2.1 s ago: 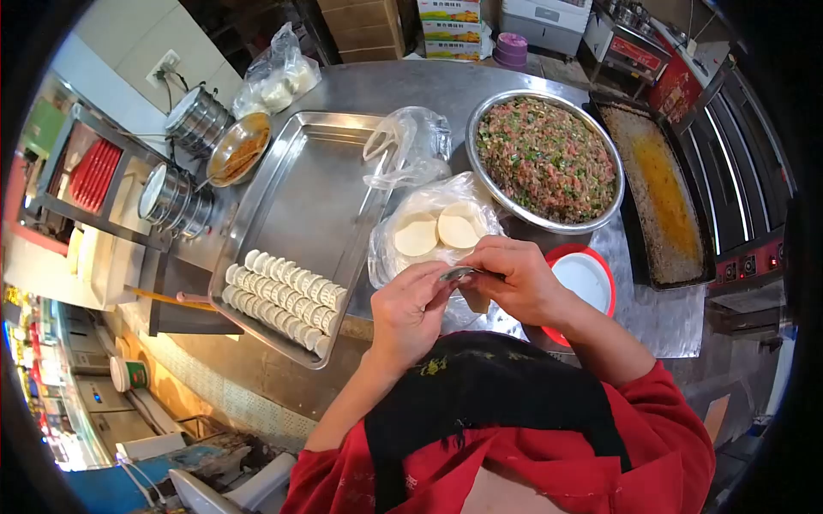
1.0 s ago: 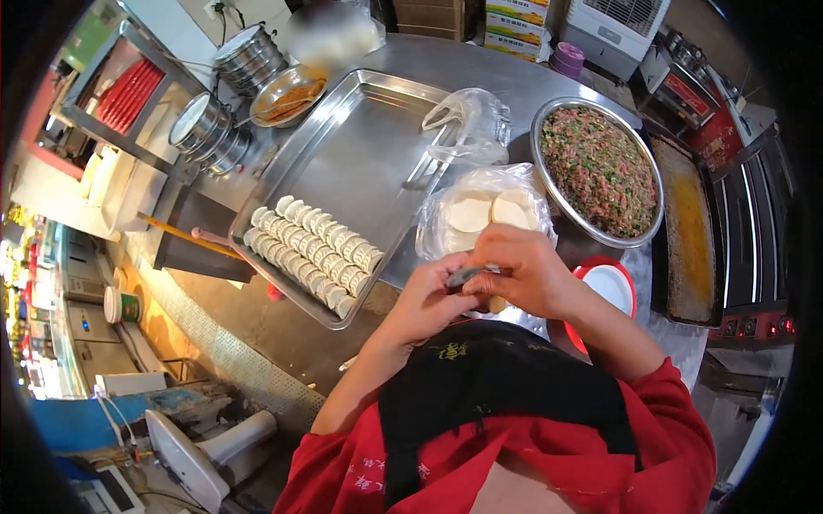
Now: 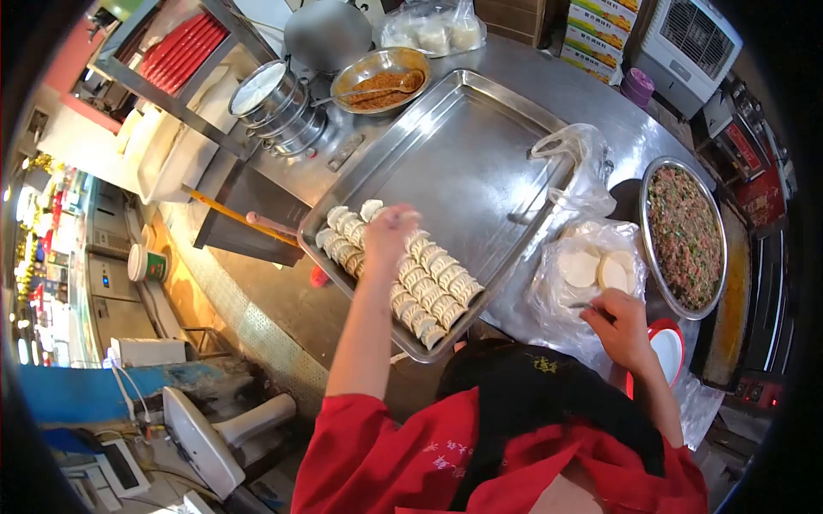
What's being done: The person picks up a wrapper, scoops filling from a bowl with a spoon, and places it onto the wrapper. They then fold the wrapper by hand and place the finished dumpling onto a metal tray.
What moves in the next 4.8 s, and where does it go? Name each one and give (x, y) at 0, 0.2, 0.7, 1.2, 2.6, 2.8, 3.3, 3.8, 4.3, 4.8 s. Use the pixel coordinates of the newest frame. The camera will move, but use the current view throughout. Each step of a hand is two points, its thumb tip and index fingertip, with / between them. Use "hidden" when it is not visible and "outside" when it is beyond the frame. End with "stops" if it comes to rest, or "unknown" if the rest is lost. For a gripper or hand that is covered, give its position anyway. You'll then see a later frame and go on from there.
metal spoon: (585, 306) (605, 307) (611, 291) (616, 277) (701, 295) (695, 284) (683, 279) (673, 283) (695, 278) (680, 313)
pleated dumpling: (404, 218) (354, 190) (365, 202) (375, 205) hidden hidden hidden hidden hidden hidden
round dumpling wrapper: hidden hidden hidden (622, 264) (633, 296) (639, 294) (646, 287) (639, 289) (650, 287) (660, 296)
left hand: (416, 220)/(411, 207) (358, 190)/(354, 182) (357, 203)/(364, 193) (374, 202)/(374, 186) (645, 272)/(644, 281) (651, 274)/(647, 281) (655, 274)/(651, 273) (646, 266)/(643, 274) (652, 257)/(663, 273) (661, 270)/(671, 284)
right hand: (585, 316)/(593, 310) (593, 314)/(602, 315) (600, 297)/(613, 304) (615, 288)/(621, 285) (703, 311)/(699, 307) (699, 304)/(699, 306) (685, 302)/(687, 299) (678, 298)/(675, 297) (701, 290)/(695, 288) (678, 347)/(685, 332)

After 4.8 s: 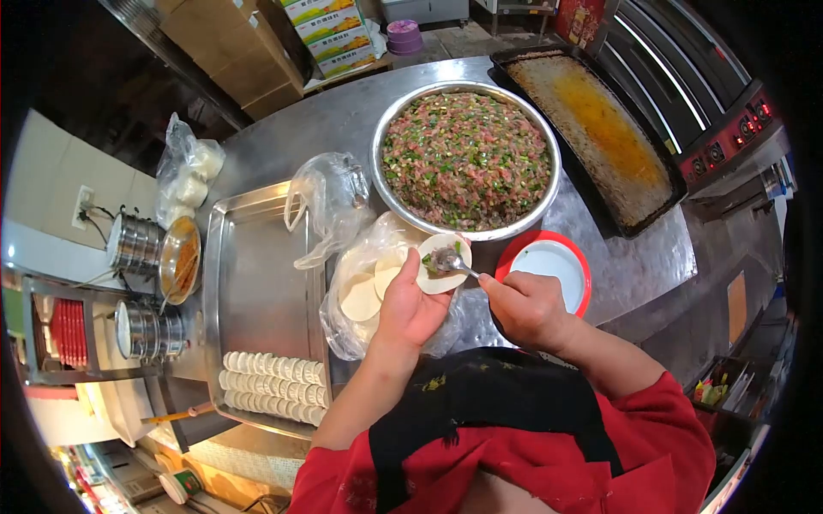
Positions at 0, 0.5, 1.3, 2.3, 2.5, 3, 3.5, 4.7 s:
metal spoon: (463, 267) (478, 294) (551, 326) (557, 319) (537, 325) (524, 313) (539, 280) (449, 309)
round dumpling wrapper: (442, 262) (454, 283) (496, 324) (518, 325) (510, 339) (486, 346) (474, 328) (428, 339)
left hand: (411, 247)/(447, 237) (421, 268)/(459, 257) (486, 298)/(508, 302) (496, 292)/(527, 296) (481, 292)/(526, 307) (451, 301)/(499, 324) (437, 294)/(488, 307) (447, 341)/(450, 321)
right hand: (498, 295)/(485, 280) (507, 323)/(498, 311) (569, 336)/(563, 332) (576, 337)/(570, 326) (560, 339)/(552, 329) (546, 329)/(542, 324) (569, 299)/(563, 288) (452, 334)/(460, 321)

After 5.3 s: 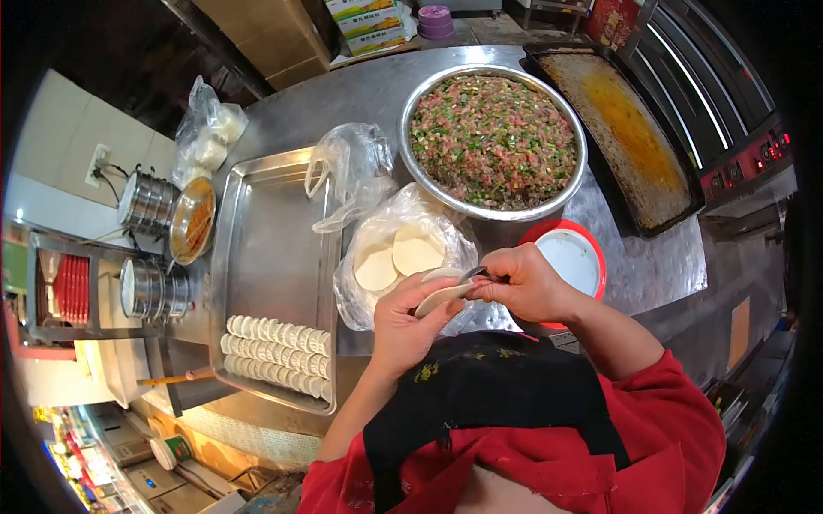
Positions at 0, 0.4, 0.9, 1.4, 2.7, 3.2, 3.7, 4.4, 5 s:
metal spoon: (478, 271) (483, 262) (478, 271) (477, 278) (469, 288) (457, 295) (460, 297) (449, 303) (435, 311)
round dumpling wrapper: (442, 294) (450, 291) (461, 290) (461, 293) (460, 303) (453, 305) (449, 308) (437, 315) (422, 323)
left hand: (455, 302)/(453, 278) (461, 302)/(461, 282) (459, 303)/(461, 287) (458, 302)/(460, 286) (461, 313)/(464, 295) (458, 313)/(462, 300) (455, 319)/(459, 302) (437, 323)/(436, 312) (420, 328)/(421, 316)
right hand: (471, 296)/(482, 288) (472, 295)/(476, 286) (470, 299)/(486, 289) (468, 301)/(485, 289) (472, 307)/(481, 295) (468, 307)/(469, 295) (467, 311)/(471, 297) (462, 311)/(464, 303) (448, 318)/(448, 312)

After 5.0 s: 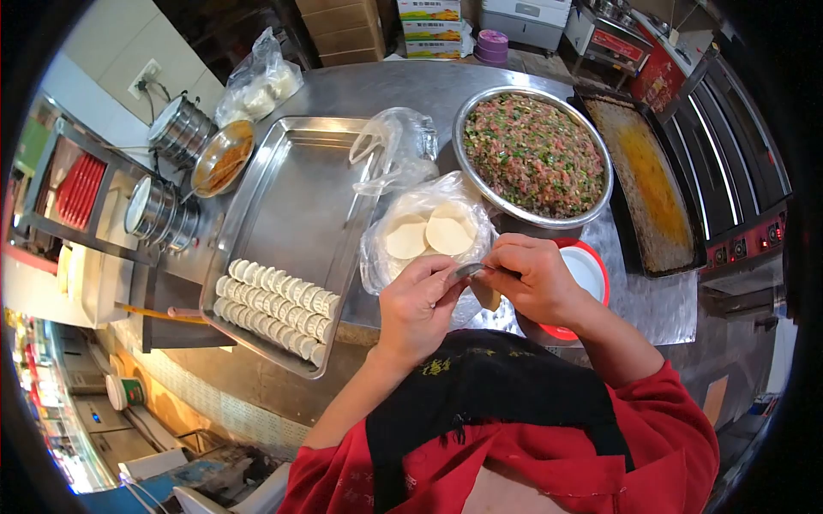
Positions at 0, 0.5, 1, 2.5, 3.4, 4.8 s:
metal spoon: (477, 267) (451, 262) (446, 274) (387, 279) (410, 250) (444, 229)
round dumpling wrapper: (463, 276) (435, 274) (432, 288) (377, 285) (227, 258) hidden
left hand: (459, 283)/(465, 268) (433, 281)/(438, 267) (442, 298)/(438, 261) (390, 296)/(386, 260) (228, 260)/(227, 253) (406, 225)/(438, 239)
right hand: (488, 277)/(489, 271) (453, 274)/(458, 269) (446, 287)/(449, 279) (402, 285)/(385, 270) (412, 258)/(416, 253) (438, 245)/(443, 249)

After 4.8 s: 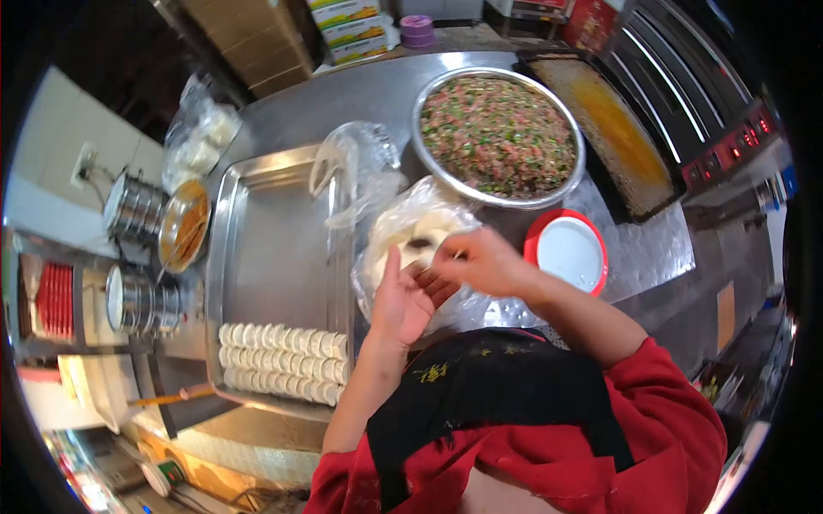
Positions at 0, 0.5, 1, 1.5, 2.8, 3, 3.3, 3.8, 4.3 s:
metal spoon: (437, 248) (568, 181) (556, 179) (534, 187) (549, 155) (576, 169) (564, 166) (535, 225) (569, 253)
round dumpling wrapper: (431, 257) (468, 255) (474, 235) (476, 238) (490, 235) (487, 232) (504, 200) (505, 221) (537, 246)
left hand: (395, 251)/(431, 256) (456, 238)/(468, 233) (463, 220)/(474, 222) (468, 225)/(478, 222) (472, 217)/(487, 214) (469, 211)/(486, 211) (478, 180)/(498, 176) (477, 202)/(503, 198) (511, 221)/(537, 223)
right hand: (436, 267)/(441, 267) (583, 188)/(581, 195) (578, 192)/(575, 191) (549, 188)/(549, 190) (558, 165)/(561, 169) (577, 153)/(575, 159) (579, 172)/(576, 178) (557, 256)/(554, 239) (584, 283)/(585, 268)

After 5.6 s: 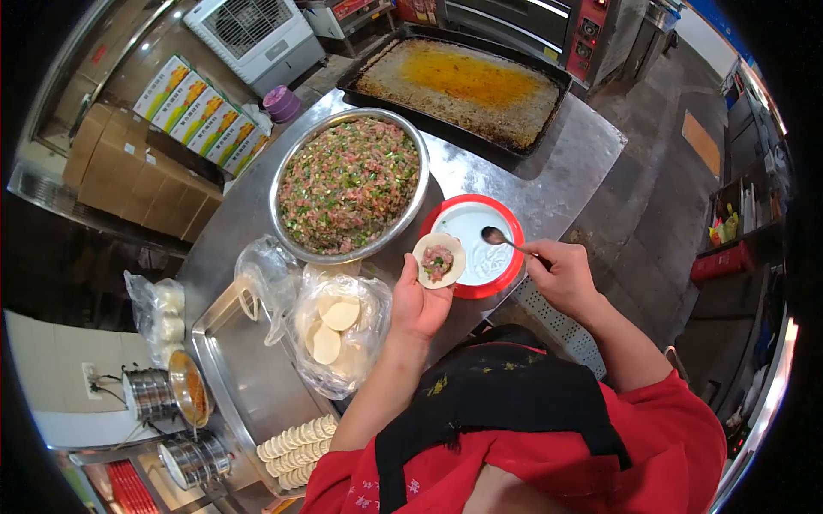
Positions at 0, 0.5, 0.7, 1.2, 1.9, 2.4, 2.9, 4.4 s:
metal spoon: (511, 244) (458, 255) (419, 290) (403, 271) (381, 267) (490, 218) (377, 302) (347, 284)
round dumpling wrapper: (437, 261) (446, 286) (429, 304) (387, 319) (359, 305) (375, 313) (392, 321) (362, 332)
left hand: (407, 252)/(436, 237) (405, 262)/(443, 252) (371, 273)/(432, 273) (333, 300)/(389, 291) (306, 308)/(352, 280) unknown
right hand: (528, 263)/(527, 257) (489, 265)/(480, 257) (454, 291)/(443, 286) (429, 266)/(419, 265) (384, 274)/(385, 269) (510, 222)/(513, 224) (403, 298)/(407, 296) (356, 307)/(366, 305)

